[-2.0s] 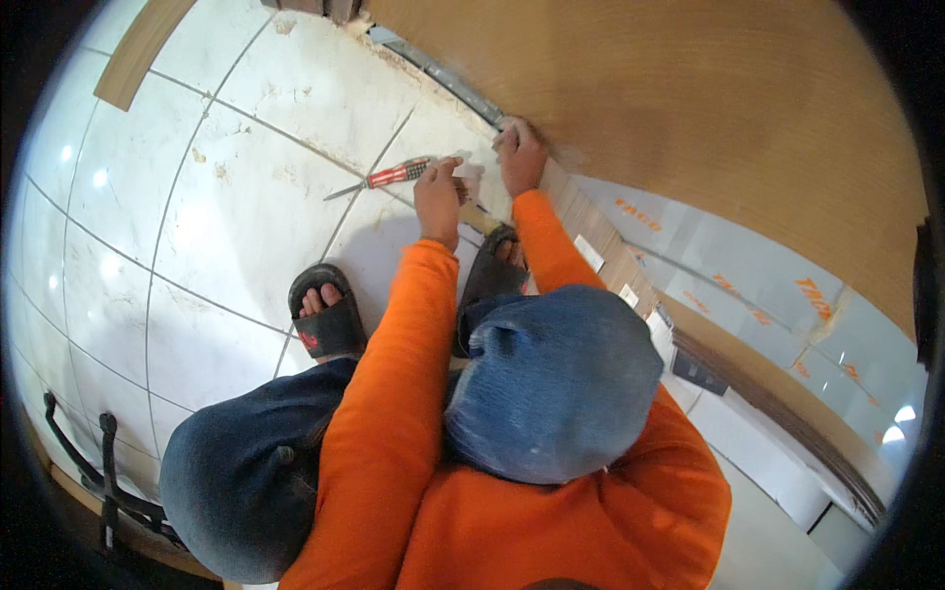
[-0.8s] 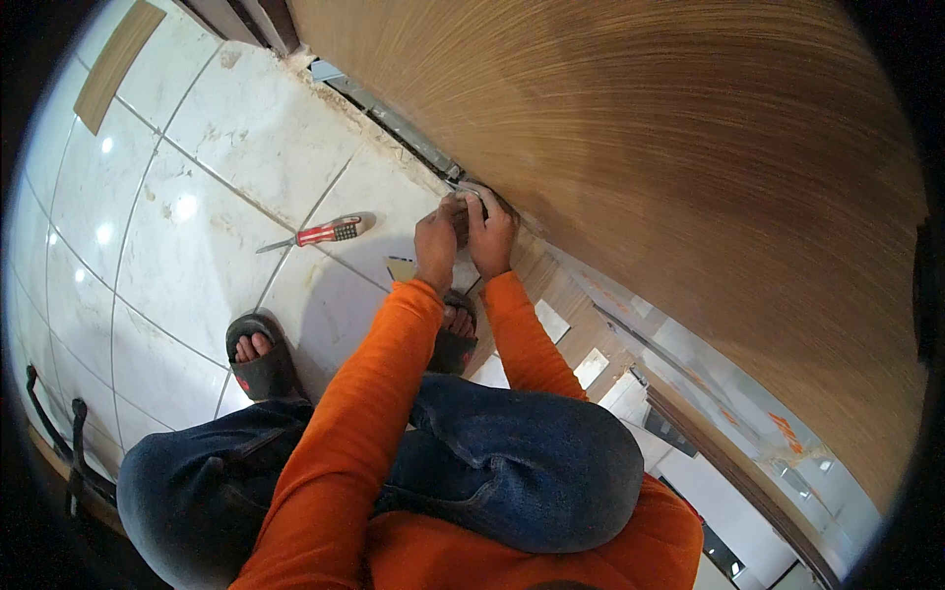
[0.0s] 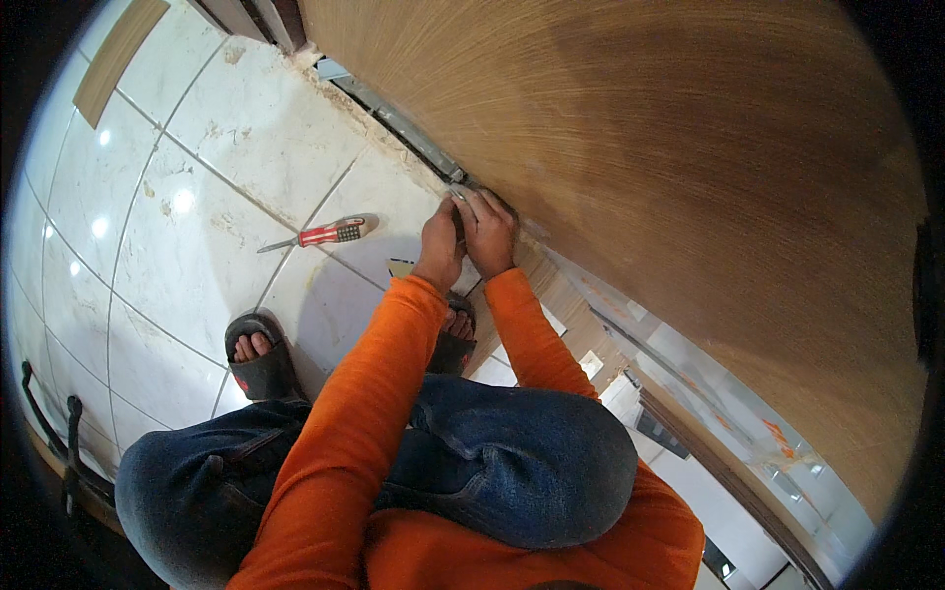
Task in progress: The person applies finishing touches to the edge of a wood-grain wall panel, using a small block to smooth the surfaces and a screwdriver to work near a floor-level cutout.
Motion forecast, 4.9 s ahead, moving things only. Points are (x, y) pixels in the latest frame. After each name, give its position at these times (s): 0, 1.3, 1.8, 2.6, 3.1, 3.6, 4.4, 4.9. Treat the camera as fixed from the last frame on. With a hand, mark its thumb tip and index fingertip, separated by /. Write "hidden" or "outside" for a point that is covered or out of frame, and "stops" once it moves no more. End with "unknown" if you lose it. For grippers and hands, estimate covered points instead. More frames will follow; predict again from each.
small slim metal cutter: (461, 196) (474, 202) (461, 191) (477, 202) (470, 205) (475, 201) (463, 180) (458, 175)
left hand: (446, 193)/(470, 196) (452, 211)/(466, 216) (443, 193)/(467, 204) (411, 187)/(422, 191) (430, 196)/(435, 200) (424, 191)/(433, 196) (459, 182)/(453, 171) (450, 182)/(443, 174)

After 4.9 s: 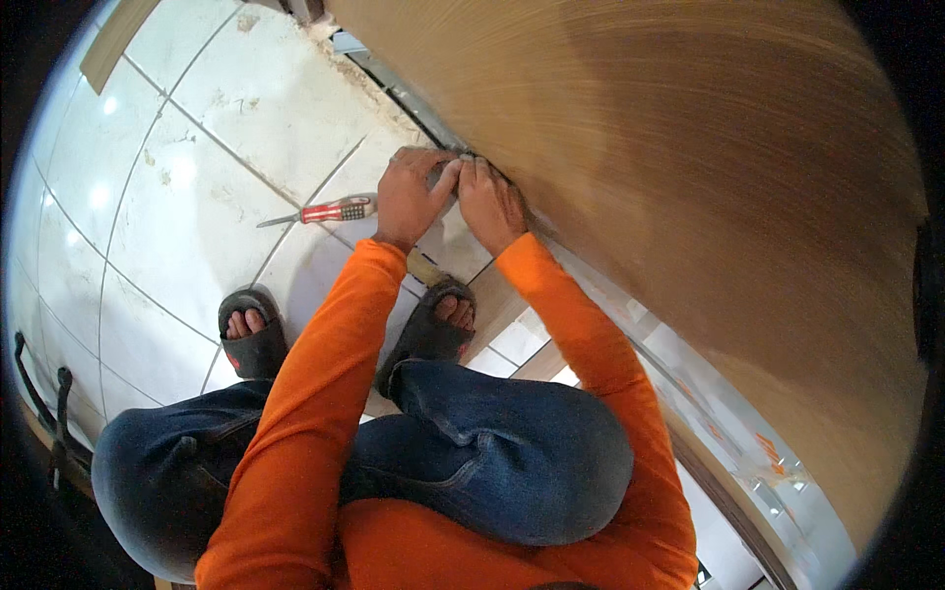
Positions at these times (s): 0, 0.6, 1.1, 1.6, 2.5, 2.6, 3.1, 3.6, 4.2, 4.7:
small slim metal cutter: (464, 159) hidden hidden (437, 180) (488, 210) (488, 211) (477, 195) (459, 176) (416, 166) (376, 159)
left hand: (456, 166)/(449, 158) (460, 168)/(480, 184) (264, 43)/(302, 42) (422, 162)/(448, 171) (454, 214)/(465, 226) (453, 214)/(464, 226) (448, 212)/(451, 218) (445, 178)/(444, 171) (452, 174)/(451, 162) (332, 136)/(325, 136)
right hand: (464, 173)/(468, 167) (465, 180)/(473, 174) (274, 83)/(289, 84) (430, 185)/(433, 175) (482, 200)/(484, 191) (481, 199)/(484, 191) (471, 189)/(473, 182) (461, 182)/(465, 175) (459, 186)/(460, 178) (362, 159)/(372, 154)

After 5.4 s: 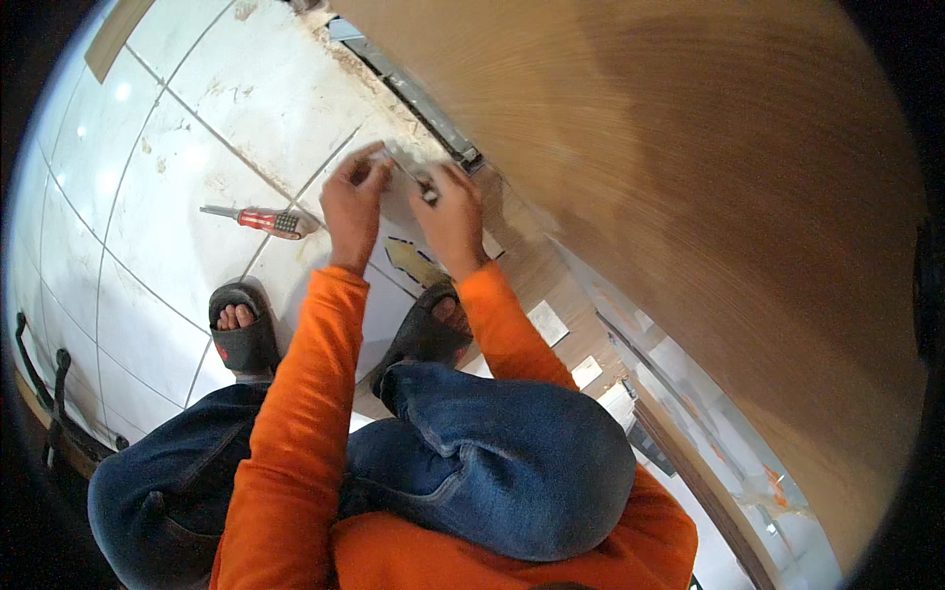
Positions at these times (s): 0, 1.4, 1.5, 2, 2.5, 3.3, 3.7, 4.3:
small slim metal cutter: (422, 187) (476, 173) (476, 171) (470, 157) (471, 160) (472, 165) (504, 218) (538, 226)
left hand: (384, 156)/(379, 142) (413, 174)/(420, 179) (416, 175)/(423, 179) (461, 159)/(458, 152) (447, 166)/(451, 154) (405, 134)/(408, 127) (513, 132)/(422, 12) (609, 211)/outside
right hand: (417, 180)/(423, 168) (473, 171)/(475, 161) (470, 170)/(473, 161) (465, 172)/(467, 156) (465, 179)/(470, 175) (474, 177)/(482, 175) (498, 218)/(510, 210) (525, 223)/(540, 217)

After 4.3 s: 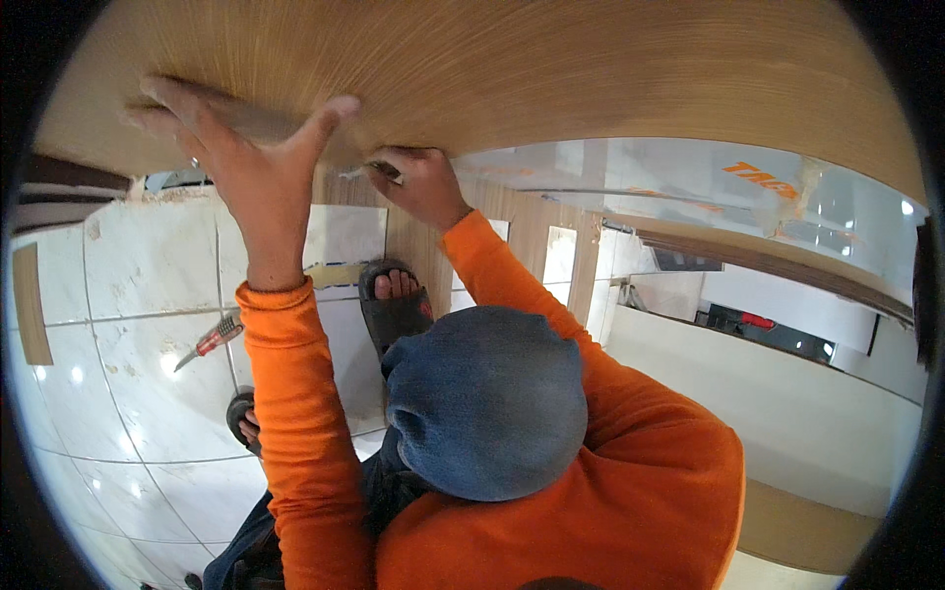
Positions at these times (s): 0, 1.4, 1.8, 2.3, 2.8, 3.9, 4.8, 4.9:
small slim metal cutter: (378, 170) (332, 177) (321, 177) (323, 184) hidden (257, 215) (282, 228) (291, 233)
left hand: (358, 112)/(155, 92) (285, 137)/(177, 84) (267, 143)/(167, 90) (266, 142)/(173, 94) (271, 139)/(182, 91) (355, 114)/(310, 44) (79, 320)/(76, 317) (97, 309)/(89, 309)
right hand: (367, 176)/(374, 162) (324, 181)/(327, 173) (311, 180)/(311, 173) (314, 187)/(312, 177) (305, 190)/(307, 183) (246, 233)/(246, 225) (273, 246)/(267, 237) (284, 249)/(279, 241)

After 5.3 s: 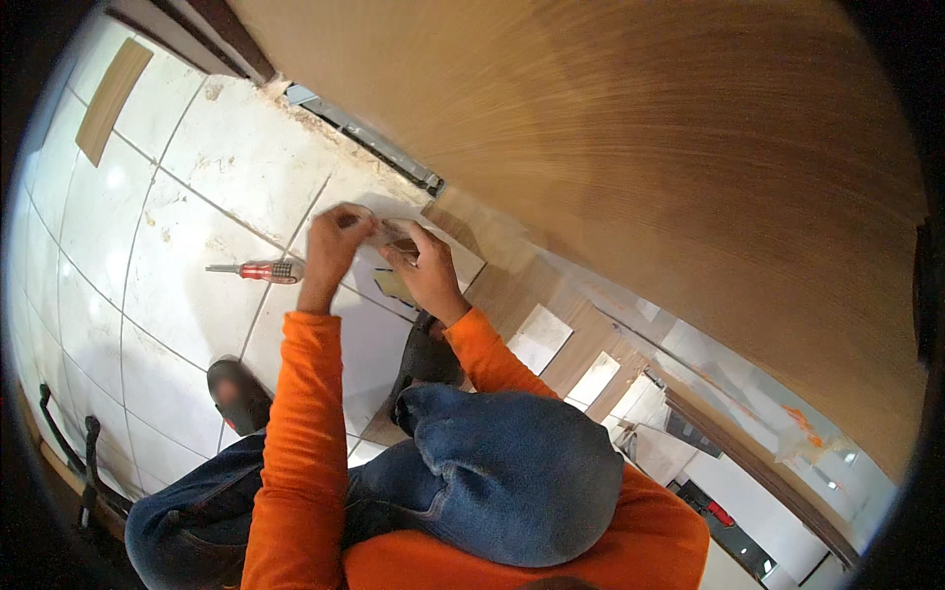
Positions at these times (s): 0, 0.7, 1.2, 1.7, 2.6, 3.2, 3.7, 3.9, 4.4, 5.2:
small slim metal cutter: (399, 245) (459, 221) (469, 220) (460, 202) hidden hidden hidden hidden hidden hidden
small thin smoothing block: (369, 223) (423, 218) (413, 211) (406, 218) (432, 197) hidden hidden hidden hidden (396, 216)
left hand: (369, 214)/(368, 211) (417, 215)/(423, 222) (414, 218)/(415, 210) (406, 222)/(407, 212) (426, 195)/(446, 213) (439, 183)/(461, 173) (432, 172)/(450, 159) (435, 170)/(451, 159) (443, 206)/(434, 192) (378, 209)/(399, 207)
right hand: (390, 244)/(394, 224) (459, 218)/(456, 212) (462, 217)/(462, 211) (453, 196)/(457, 188) (448, 197)/(452, 191) (447, 192)/(454, 194) (435, 182)/(440, 184) (437, 182)/(442, 182) (421, 173)/(424, 175) (417, 163)/(424, 161)

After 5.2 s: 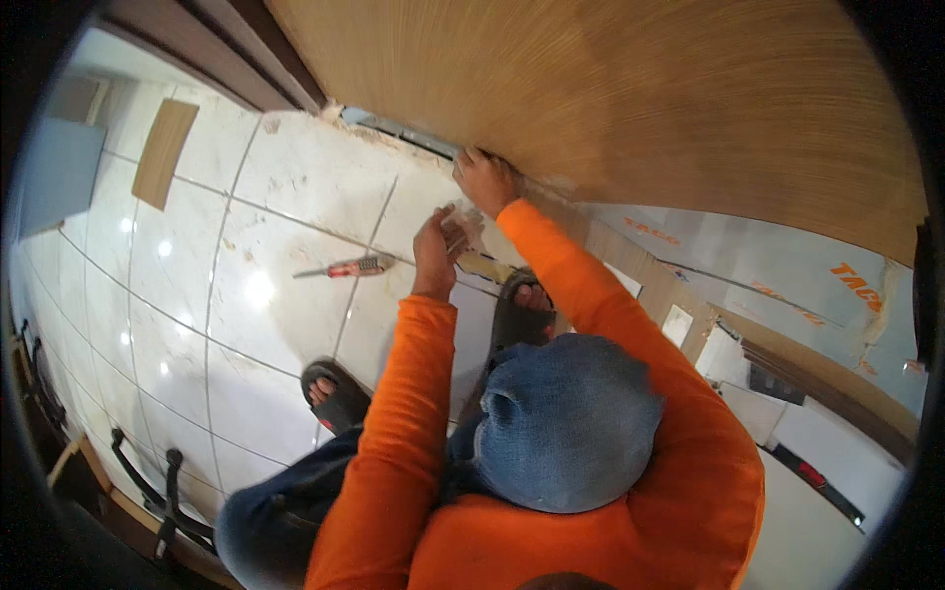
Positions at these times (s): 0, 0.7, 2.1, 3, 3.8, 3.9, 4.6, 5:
small slim metal cutter: hidden hidden (487, 177) (500, 266) (495, 262) (493, 263) (495, 262) hidden
small thin smoothing block: (452, 212) (425, 209) (450, 165) (455, 155) (461, 156) (458, 155) (462, 154) hidden
left hand: (435, 209)/(453, 205) (416, 207)/(430, 207) (451, 167)/(452, 157) (450, 169)/(450, 163) (445, 171)/(450, 159) (444, 172)/(450, 159) (453, 167)/(456, 156) (437, 166)/(433, 166)
right hand: (460, 164)/(465, 162) (456, 165)/(461, 161) (480, 178)/(481, 170) (494, 269)/(496, 257) (487, 266)/(490, 254) (487, 267)/(490, 255) (493, 270)/(496, 257) (375, 283)/(369, 267)

